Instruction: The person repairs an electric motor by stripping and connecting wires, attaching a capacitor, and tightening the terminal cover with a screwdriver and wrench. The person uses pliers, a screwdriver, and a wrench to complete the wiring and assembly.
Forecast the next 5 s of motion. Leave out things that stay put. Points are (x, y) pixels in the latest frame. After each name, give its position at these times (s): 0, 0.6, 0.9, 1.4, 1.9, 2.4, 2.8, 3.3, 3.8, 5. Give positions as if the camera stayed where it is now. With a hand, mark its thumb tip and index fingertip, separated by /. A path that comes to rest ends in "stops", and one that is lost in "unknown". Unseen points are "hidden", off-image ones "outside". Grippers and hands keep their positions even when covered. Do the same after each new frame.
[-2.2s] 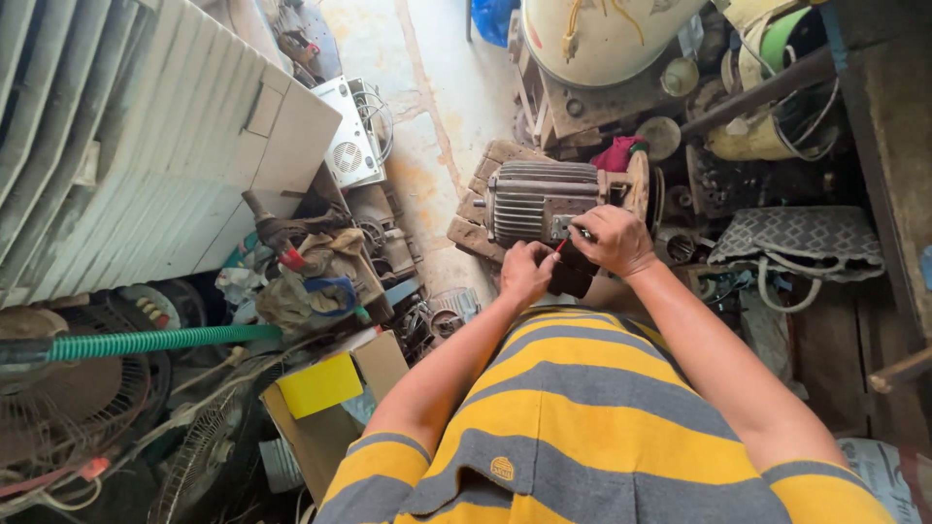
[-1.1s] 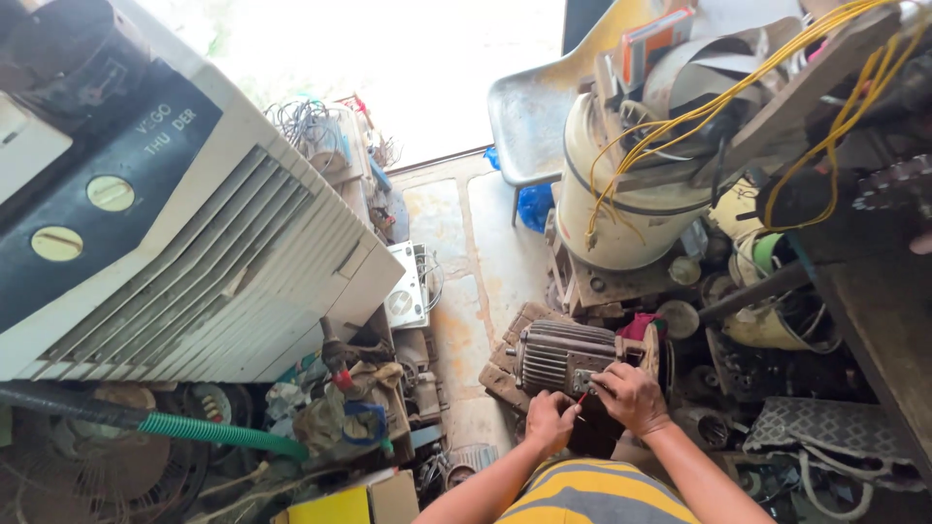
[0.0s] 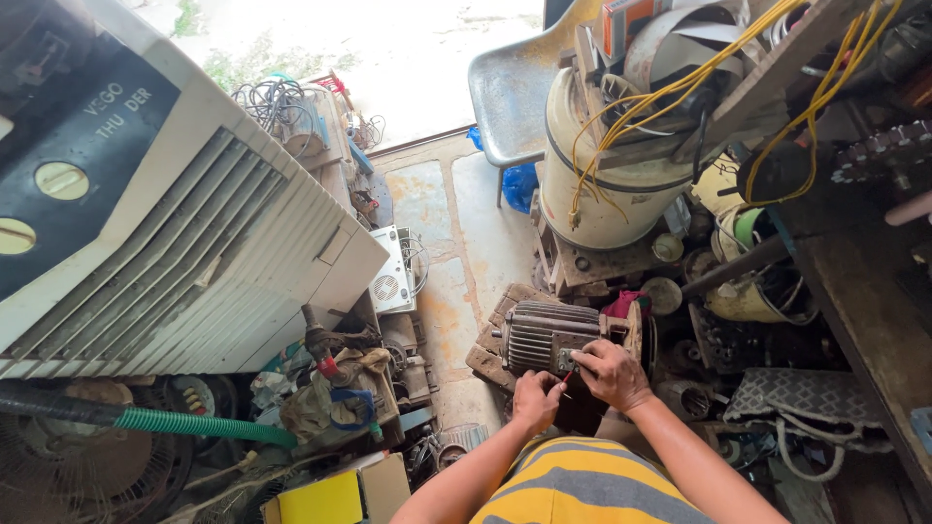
white cylindrical capacitor with green leads: hidden hidden hidden hidden hidden hidden hidden hidden (484, 381) (543, 313)
left hand: (564, 384)/(558, 386) (569, 384)/(562, 383) (577, 383)/(571, 381) (580, 382)/(575, 380) (584, 387)/(577, 386) (582, 395)/(577, 398) (577, 408)/(542, 393) (554, 418)/(543, 415) (498, 384)/(490, 389) (522, 351)/(535, 336)
right hand: (576, 363)/(569, 349) (574, 363)/(578, 353) (580, 361)/(586, 353) (591, 365)/(601, 358) (598, 366)/(605, 361) (596, 369)/(596, 360) (598, 369)/(592, 359) (598, 370)/(592, 360) (589, 370)/(588, 362) (583, 372)/(589, 367)

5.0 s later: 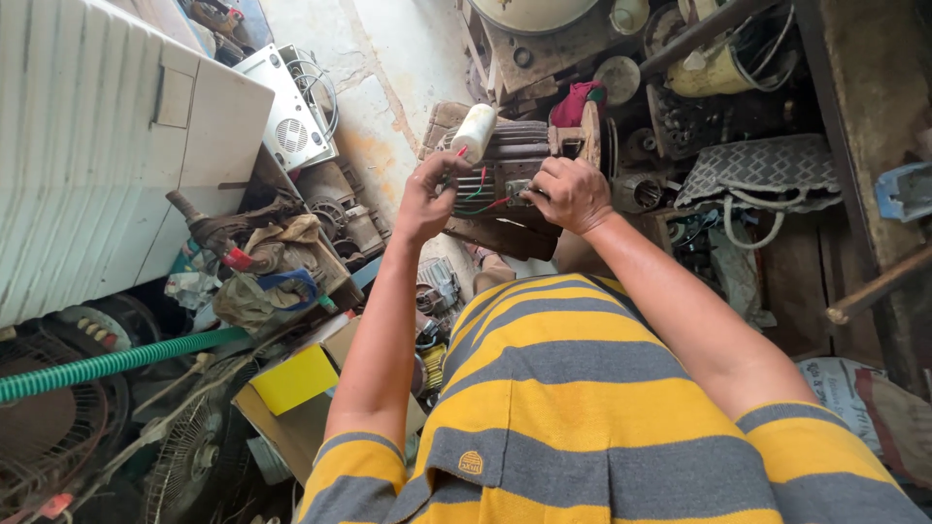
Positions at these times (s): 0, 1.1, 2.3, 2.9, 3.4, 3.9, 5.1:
white cylindrical capacitor with green leads: (473, 132) (452, 132) (493, 149) (420, 130) stops
left hand: (455, 184)/(467, 164) (453, 197)/(465, 180) (470, 203)/(485, 187) (515, 245)/(518, 237) (514, 246)/(515, 237) (520, 240)/(518, 231) (525, 209)/(526, 197)
right hand: (528, 195)/(534, 187) (530, 192)/(531, 184) (544, 232)/(536, 225) (559, 236)/(557, 209) (552, 162)/(552, 155) (547, 162)/(538, 159) (546, 185)/(547, 175)

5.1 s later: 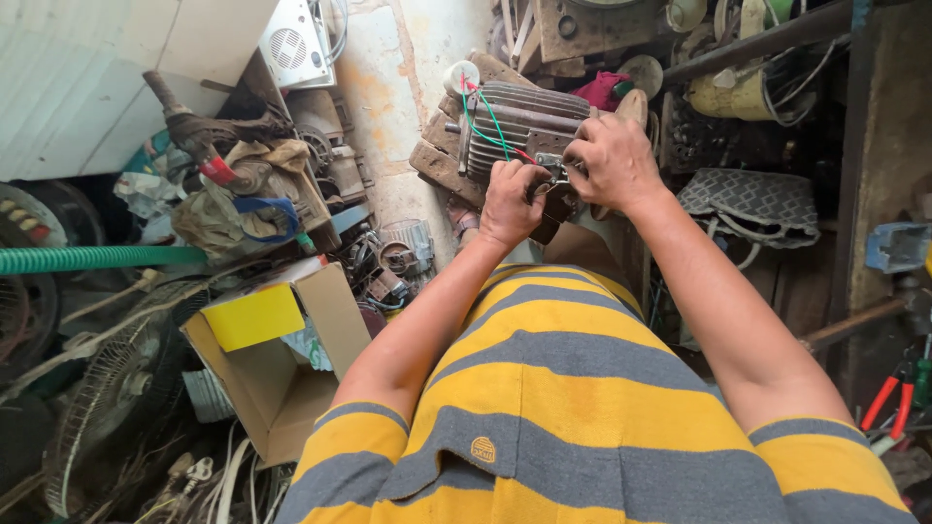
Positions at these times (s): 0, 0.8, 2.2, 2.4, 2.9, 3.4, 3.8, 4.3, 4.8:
left hand: (543, 187)/(547, 175) (539, 186)/(543, 179) (553, 180)/(543, 173) (555, 177)/(541, 171) (553, 167)/(540, 166) (549, 171)/(537, 171) (537, 178)/(526, 175) (534, 190)/(521, 185) (531, 187)/(519, 181)
right hand: (570, 167)/(574, 157) (570, 165)/(567, 151) (554, 155)/(546, 141) (549, 154)/(547, 135) (555, 153)/(561, 133) (554, 165)/(558, 148) (555, 162)/(560, 150) (559, 161)/(560, 141) (548, 174)/(546, 159)

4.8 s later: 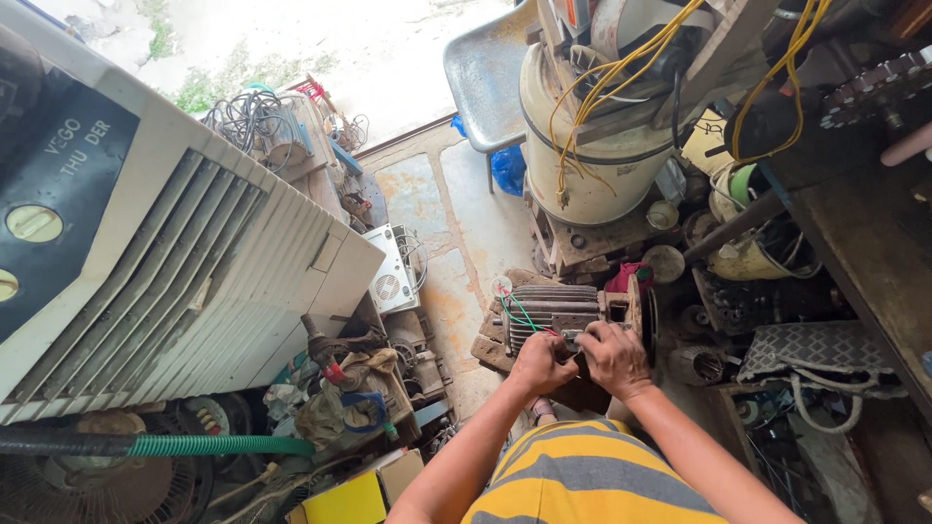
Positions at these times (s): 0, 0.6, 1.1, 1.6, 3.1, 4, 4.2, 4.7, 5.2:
left hand: (572, 363)/(562, 359) (553, 360)/(551, 341) (538, 367)/(543, 348) (555, 364)/(556, 344) (573, 382)/(586, 374) stops
right hand: (584, 349)/(578, 338) (592, 354)/(581, 349) (598, 392)/(598, 371) (568, 365)/(569, 356) (596, 380)/(601, 376) (592, 381)/(598, 377) (596, 385)/(606, 373) (594, 382)/(596, 382) (601, 379)/(605, 377)

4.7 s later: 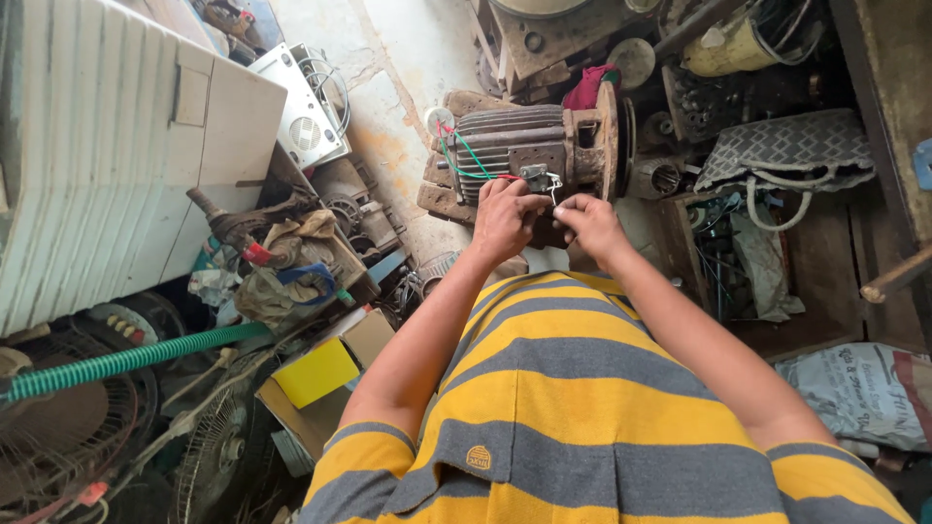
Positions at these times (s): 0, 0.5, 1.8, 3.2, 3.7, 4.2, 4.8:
white cylindrical capacitor with green leads: (438, 121) (438, 121) (438, 121) (477, 205) (487, 225) (496, 242) (496, 242)
left hand: (535, 212)/(549, 202) (539, 212)/(551, 203) (539, 212)/(550, 201) (574, 211)/(570, 192) (570, 201)/(557, 177) (545, 184)/(543, 182) (543, 167)/(535, 160)
right hand: (556, 213)/(557, 212) (563, 209)/(567, 206) (560, 201)/(570, 194) (469, 196)/(465, 188) (463, 225)/(463, 220) (580, 179)/(564, 159) (535, 174)/(526, 164)

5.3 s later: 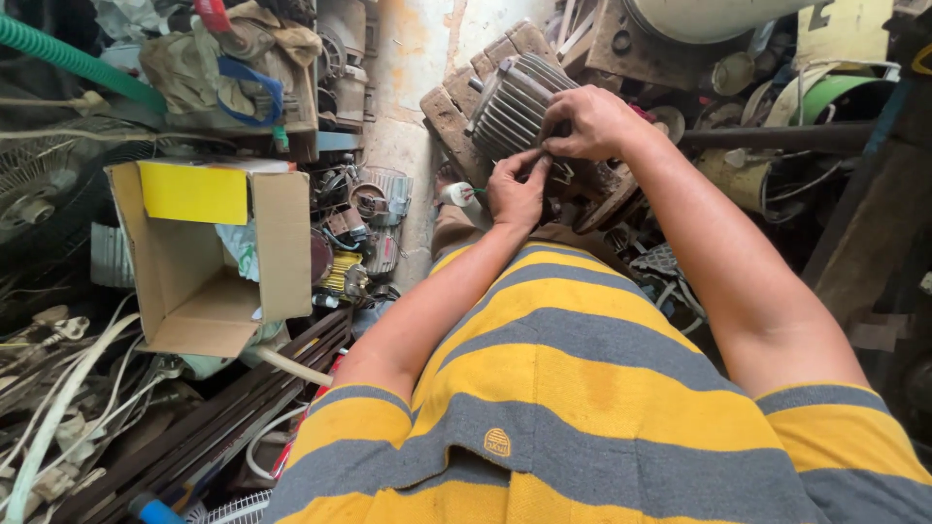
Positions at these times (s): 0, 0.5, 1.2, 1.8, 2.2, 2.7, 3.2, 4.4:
left hand: (549, 152)/(539, 144) (546, 152)/(535, 153) (544, 168)/(541, 159) (546, 168)/(543, 158) (546, 170)/(544, 161) (536, 177)/(535, 169) (526, 178)/(523, 171) (506, 138)/(509, 123)
right hand: (549, 148)/(545, 135) (549, 145)/(547, 133) (551, 161)/(558, 162) (547, 167)/(554, 168) (562, 149)/(563, 131) (549, 159)/(555, 140) (530, 158)/(533, 132) (549, 208)/(572, 191)

